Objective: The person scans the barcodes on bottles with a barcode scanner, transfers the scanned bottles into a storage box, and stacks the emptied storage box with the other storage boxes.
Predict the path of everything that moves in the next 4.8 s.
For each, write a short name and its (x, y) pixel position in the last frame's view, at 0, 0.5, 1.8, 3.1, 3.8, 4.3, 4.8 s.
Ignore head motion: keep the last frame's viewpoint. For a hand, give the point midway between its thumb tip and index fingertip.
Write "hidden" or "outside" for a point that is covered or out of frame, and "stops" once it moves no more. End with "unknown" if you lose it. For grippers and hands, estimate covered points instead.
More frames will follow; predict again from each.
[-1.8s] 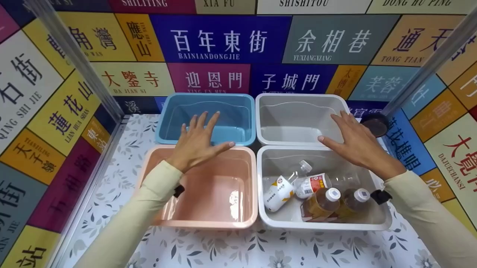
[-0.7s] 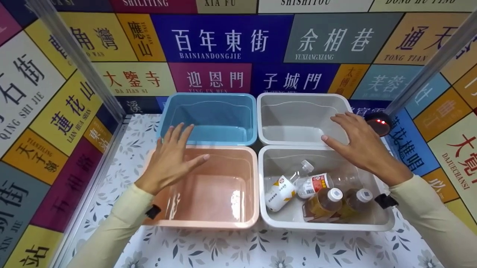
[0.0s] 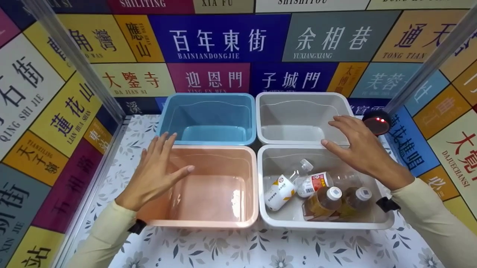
right hand: (330, 131) (330, 131) (325, 133) (313, 147) (313, 156) (305, 160) (299, 167)

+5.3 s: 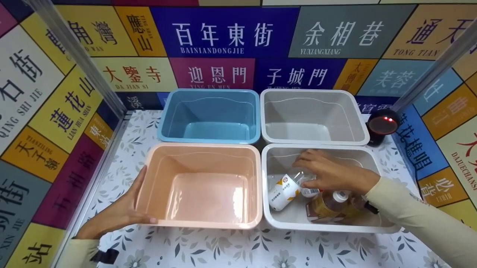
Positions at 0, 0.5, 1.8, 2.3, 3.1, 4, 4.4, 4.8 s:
clear bottle with white and yellow label: (288, 188) (288, 188) (287, 188) (288, 187) (297, 181) (304, 174) (310, 169) (316, 167)
right hand: (301, 173) (298, 176) (297, 181) (300, 179) (308, 175) (316, 169) (321, 166) (327, 165)

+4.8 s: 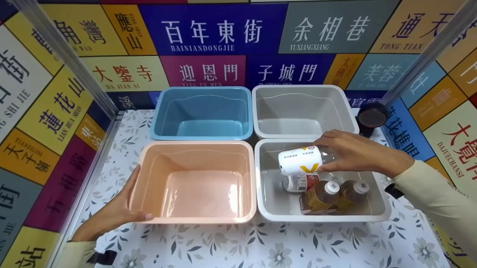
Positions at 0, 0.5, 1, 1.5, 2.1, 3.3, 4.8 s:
clear bottle with white and yellow label: (307, 159) (313, 155) (320, 149) (334, 141) (353, 133) (381, 134) (384, 132)
right hand: (318, 157) (325, 152) (332, 146) (346, 140) (364, 132) (393, 134) (397, 134)

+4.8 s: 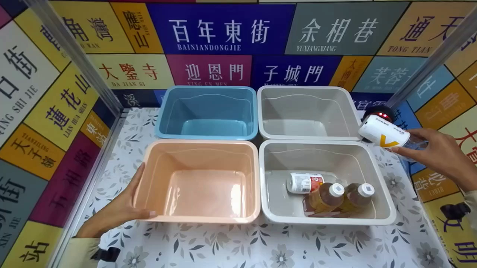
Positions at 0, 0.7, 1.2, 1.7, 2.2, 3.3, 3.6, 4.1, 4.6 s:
clear bottle with white and yellow label: (391, 136) (395, 135) (393, 139) (389, 141) (384, 140) (396, 132) (394, 128) (386, 127) (379, 126)
right hand: (404, 137) (408, 138) (405, 141) (399, 142) (394, 142) (410, 134) (405, 131) (397, 128) (391, 129)

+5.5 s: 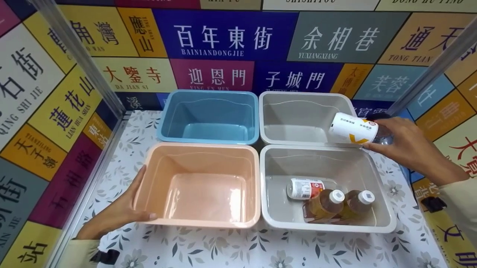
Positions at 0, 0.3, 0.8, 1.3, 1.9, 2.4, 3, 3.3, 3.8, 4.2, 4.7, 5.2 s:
clear bottle with white and yellow label: (360, 131) (353, 129) (344, 130) (336, 130) (334, 125) (334, 127) (330, 127) (326, 128) (321, 129) (318, 129) stops
right hand: (371, 133) (365, 132) (356, 130) (348, 131) (346, 126) (347, 128) (342, 127) (339, 128) (333, 127) (331, 127) stops

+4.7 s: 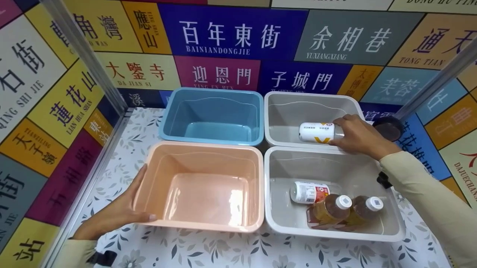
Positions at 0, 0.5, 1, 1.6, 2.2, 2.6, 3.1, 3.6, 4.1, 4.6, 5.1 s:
clear bottle with white and yellow label: (322, 133) (321, 132) (320, 134) (305, 140) stops
right hand: (335, 131) (335, 130) (333, 131) (331, 132) (332, 136) (330, 142) (330, 152) (330, 161) (329, 174) (331, 185) (333, 196)

